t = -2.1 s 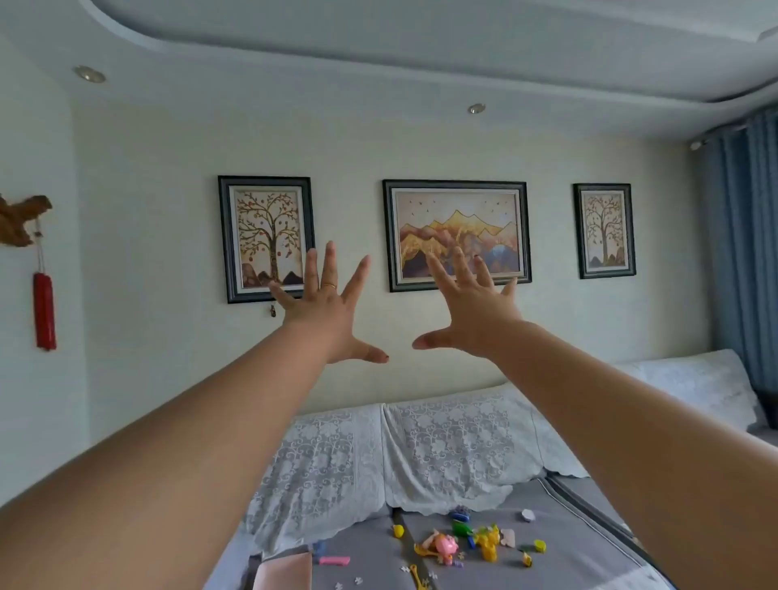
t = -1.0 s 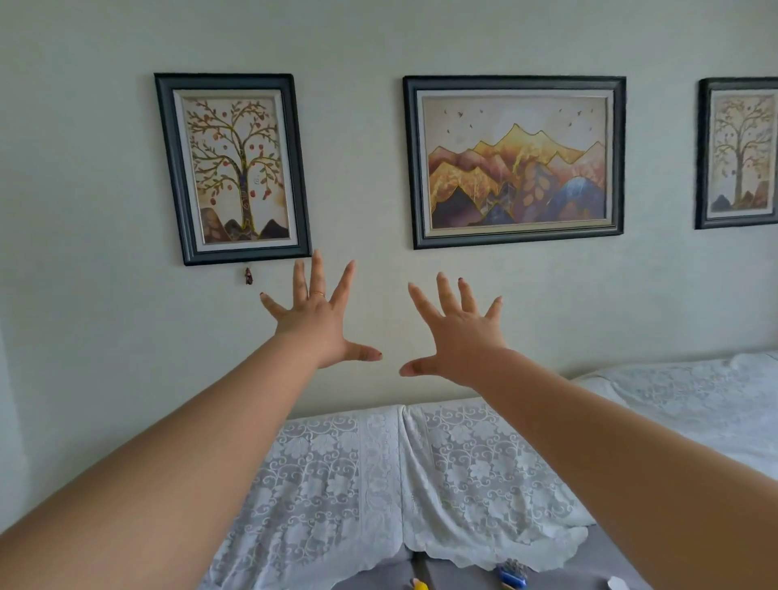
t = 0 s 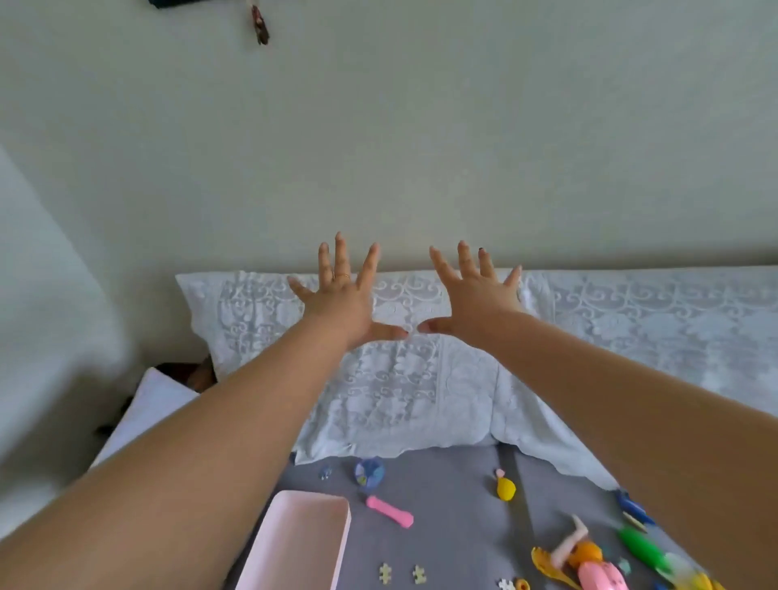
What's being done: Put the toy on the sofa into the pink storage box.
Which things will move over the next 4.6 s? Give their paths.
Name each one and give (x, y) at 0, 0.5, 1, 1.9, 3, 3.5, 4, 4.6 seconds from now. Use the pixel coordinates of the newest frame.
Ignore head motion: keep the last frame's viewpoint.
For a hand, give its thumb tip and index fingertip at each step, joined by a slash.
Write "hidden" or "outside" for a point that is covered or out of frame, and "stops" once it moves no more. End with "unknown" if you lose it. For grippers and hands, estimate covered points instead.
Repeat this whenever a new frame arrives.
pink storage box: (295, 545) (295, 545) (295, 545) (294, 561) outside (322, 558) (319, 539) (319, 539)
round blue wheel toy: (370, 472) (370, 472) (370, 472) (334, 500) (429, 577) stops
colorful puzzle piece: (326, 473) (326, 473) (326, 473) hidden (328, 475) (451, 530) stops
pink toy spoon: (390, 511) (390, 511) (390, 511) (390, 511) (390, 511) (386, 508) (354, 507) (440, 570)
left hand: (412, 334)/(374, 239) (338, 453)/(321, 396) (310, 470)/(320, 460) (299, 496)/(304, 492) (312, 501)/(312, 502) (335, 479)/(337, 481) (325, 507)/(331, 487) (387, 583)/(388, 562)
right hand: (417, 321)/(436, 240) (357, 447)/(367, 399) (366, 494)/(367, 458) (323, 505)/(325, 482) (328, 481)/(333, 477) (385, 514)/(396, 503) (353, 492)/(365, 483) (419, 583)/(423, 572)

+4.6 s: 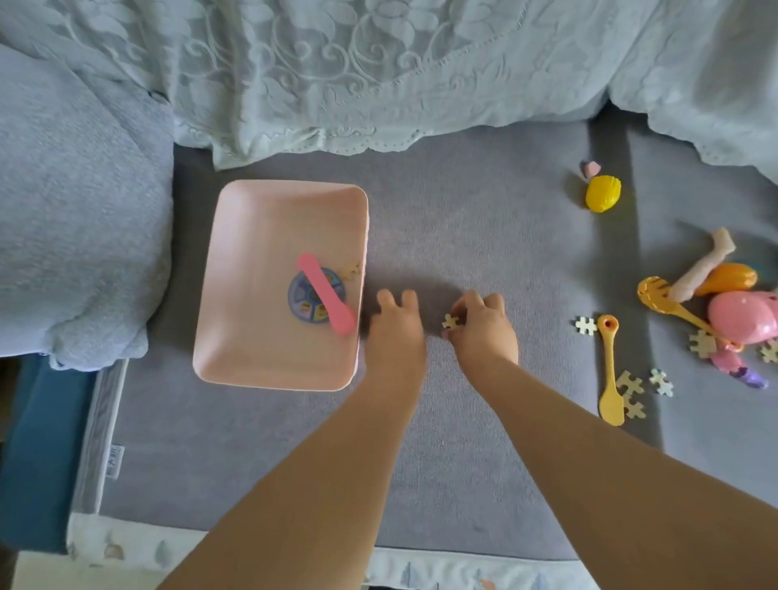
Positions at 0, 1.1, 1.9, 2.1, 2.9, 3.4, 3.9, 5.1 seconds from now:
pink storage box: (283, 285) (296, 287) (483, 303) stops
wooden puzzle piece with blue face: (450, 322) (425, 300) stops
yellow toy spatula: (609, 371) (609, 371) (609, 371) (604, 355) (470, 260) stops
pale puzzle piece: (661, 382) (661, 382) hidden hidden hidden (679, 382) hidden hidden
left hand: (404, 331)/(405, 305) (374, 296)/(371, 273) (612, 328)/(619, 315) (592, 322)/(587, 311) (571, 305)/(581, 281) (633, 409)/(607, 381) (637, 412)/(615, 399) (603, 179)/(603, 153)
right hand: (453, 327)/(458, 314) (468, 312)/(455, 289) (620, 354)/(617, 360) (631, 337)/(631, 349) (630, 300)/(610, 296) (653, 390)/(657, 371) (640, 379)/(618, 358) (632, 215)/(622, 169)

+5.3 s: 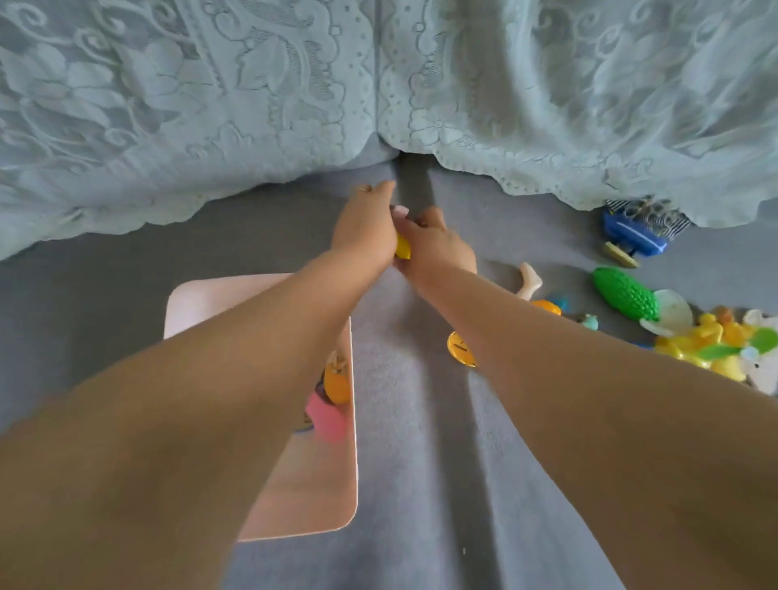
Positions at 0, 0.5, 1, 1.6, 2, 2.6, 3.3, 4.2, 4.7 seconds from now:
pink storage box: (274, 401) (274, 401) (274, 401) (346, 389) (382, 385) stops
yellow toy lemon: (402, 247) (417, 257) (324, 300) stops
tiny pale pink toy: (400, 212) (400, 205) (367, 278) (328, 366) stops
doll leg: (528, 282) (528, 282) (528, 282) (528, 282) (512, 326) (544, 303) (466, 309) (454, 367) (454, 367)
yellow toy pasta fork: (461, 349) (461, 349) (461, 349) (461, 349) (461, 349) (532, 395) (373, 340) (383, 424) (383, 424)
orange toy drumstick: (547, 307) (547, 307) (547, 307) (547, 307) (547, 307) (547, 307) (547, 307) (511, 276) (447, 309)
blue toy sailing ship: (638, 231) (638, 231) (638, 231) (638, 231) (638, 231) (638, 231) (638, 231) (638, 231) (619, 227)
left hand: (384, 209)/(389, 180) (393, 204)/(390, 197) (267, 348)/(280, 334) (424, 355)/(420, 331) (477, 350)/(487, 321) (526, 366)/(511, 355) (378, 391)/(360, 376) (523, 294)/(502, 260) (551, 270)/(539, 245)
right hand: (400, 257)/(394, 213) (405, 262)/(418, 242) (320, 299)/(320, 298) (503, 329)/(484, 311) (533, 313)/(521, 303) (593, 304)/(570, 290) (488, 330)/(470, 295) (632, 279)/(624, 243) (628, 248)/(644, 210)

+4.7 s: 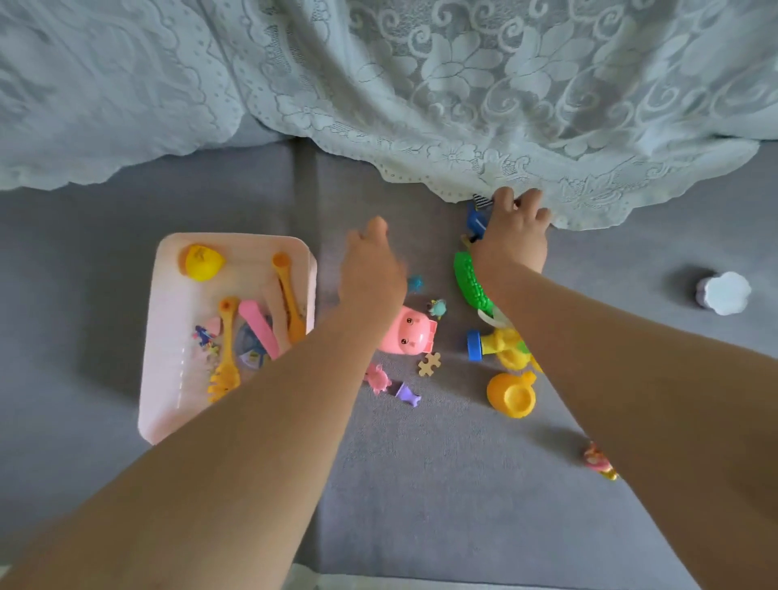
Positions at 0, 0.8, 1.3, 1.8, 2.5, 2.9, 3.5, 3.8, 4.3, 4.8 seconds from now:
orange toy drumstick: (308, 280) (187, 323) stops
blue toy sailing ship: (481, 218) (279, 283) stops
pink toy pig: (410, 332) (410, 332) (422, 329) (363, 306) (207, 345) stops
green toy bitter gourd: (472, 282) (472, 282) (452, 288) (431, 259) (255, 358) stops
small teal star toy: (415, 283) (415, 283) (415, 283) (415, 283) (415, 283) (415, 283) (393, 264) (363, 261) (316, 255) (316, 255)
small mint green toy: (438, 308) (438, 308) (438, 308) hidden hidden (434, 301) (425, 286) (381, 291) (304, 300) (304, 300)
left hand: (388, 251)/(382, 228) (247, 303)/(232, 271) (410, 367)/(433, 304) (360, 336)/(333, 300) (321, 349)/(327, 314) (376, 312)/(392, 266) (376, 275)/(383, 266) (251, 286)/(253, 275) (355, 370)/(367, 347) (352, 380)/(358, 361)
right hand: (485, 239)/(502, 203) (307, 282)/(301, 237) (464, 309)/(467, 274) (429, 288)/(445, 241) (401, 310)/(397, 285) (424, 307)/(443, 292) (413, 286)/(420, 289) (282, 272)/(294, 283) (402, 348)/(398, 348) (407, 395)/(408, 379)

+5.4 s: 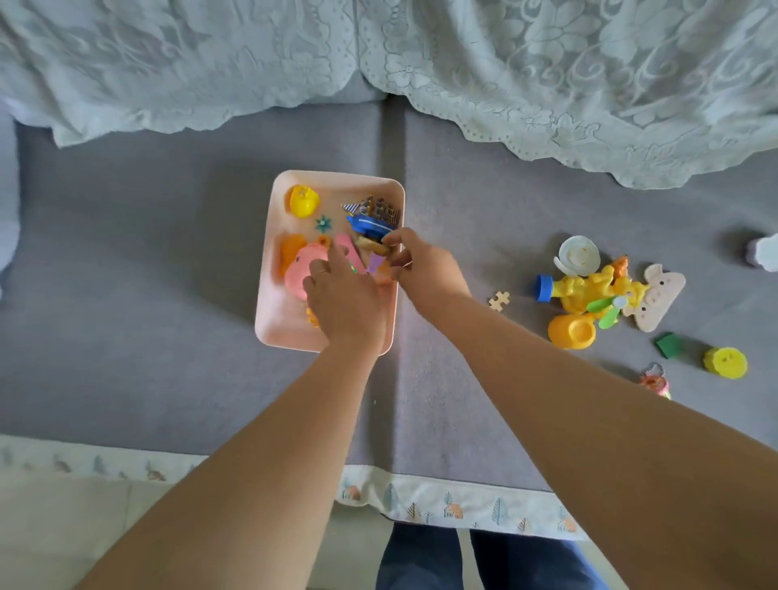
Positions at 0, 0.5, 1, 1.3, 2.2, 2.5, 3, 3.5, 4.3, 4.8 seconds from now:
pink storage box: (329, 263) (329, 263) (402, 244) (419, 245) stops
small purple toy: (376, 262) (411, 221) stops
small pink animal toy: (455, 301) (457, 292) (410, 242) (381, 210) stops
toy fried egg: (579, 255) (579, 255) (579, 255) (577, 255) (574, 255) (588, 240) (462, 240) (455, 266) stops
small orange toy figure: (620, 265) (620, 265) (620, 265) (620, 265) (619, 261) (616, 251) (485, 243) (481, 254) stops
bear-shaped wooden board: (658, 297) (658, 297) (658, 297) (658, 297) (658, 297) (658, 297) (658, 297) (658, 297) (655, 286) (673, 239)
lilac flower-shaped toy: (765, 253) (765, 253) (765, 253) (765, 253) (765, 253) (765, 253) (765, 253) (765, 253) (764, 244) (693, 247)
left hand: (360, 264)/(339, 251) (390, 299)/(390, 278) (446, 294)/(481, 290) (485, 289)/(480, 247) (580, 255)/(548, 235) (580, 233)/(575, 229) (469, 245)/(447, 222) (566, 241)/(566, 216) (672, 301)/(648, 262) (696, 245)/(645, 222)
right hand: (399, 269)/(389, 245) (465, 294)/(461, 285) (485, 197)/(487, 181) (559, 258)/(551, 231) (618, 260)/(612, 250) (620, 249)/(617, 234) (499, 227)/(491, 216) (595, 241)/(578, 221) (769, 276)/(749, 238) (696, 240)/(688, 223)

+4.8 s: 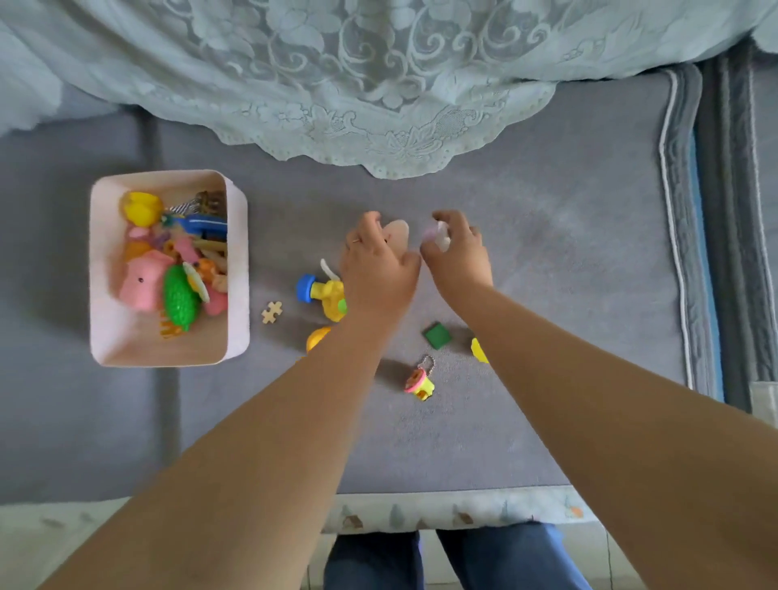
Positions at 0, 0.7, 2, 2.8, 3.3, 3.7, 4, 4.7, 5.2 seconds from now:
bear-shaped wooden board: (395, 236) hidden (196, 341) stops
lilac flower-shaped toy: (438, 237) (208, 250) (217, 252) stops
yellow cylinder toy: (479, 350) hidden (473, 336) (218, 319) (215, 349) (215, 349) (215, 349) hidden hidden
yellow toy cup: (317, 338) (317, 338) (317, 338) (317, 338) (327, 343) (335, 346) (344, 341) (215, 337) (110, 334)
pink and yellow keychain toy: (419, 382) (419, 382) (419, 382) (419, 382) (419, 382) (358, 370) (311, 360) (192, 336) (191, 334)
left hand: (397, 244)/(368, 221) (192, 290)/(148, 263) (427, 346)/(429, 329) (159, 320)/(169, 325) (258, 337)/(265, 322) (321, 362)/(326, 328) (324, 354)/(336, 329) (142, 326)/(132, 291) (243, 310)/(255, 295)
right hand: (422, 233)/(425, 213) (209, 252)/(214, 225) (483, 349)/(472, 323) (178, 330)/(200, 304) (291, 340)/(291, 307) (399, 384)/(402, 357) (409, 371)/(404, 355) (169, 326)/(185, 305) (283, 311)/(287, 283)

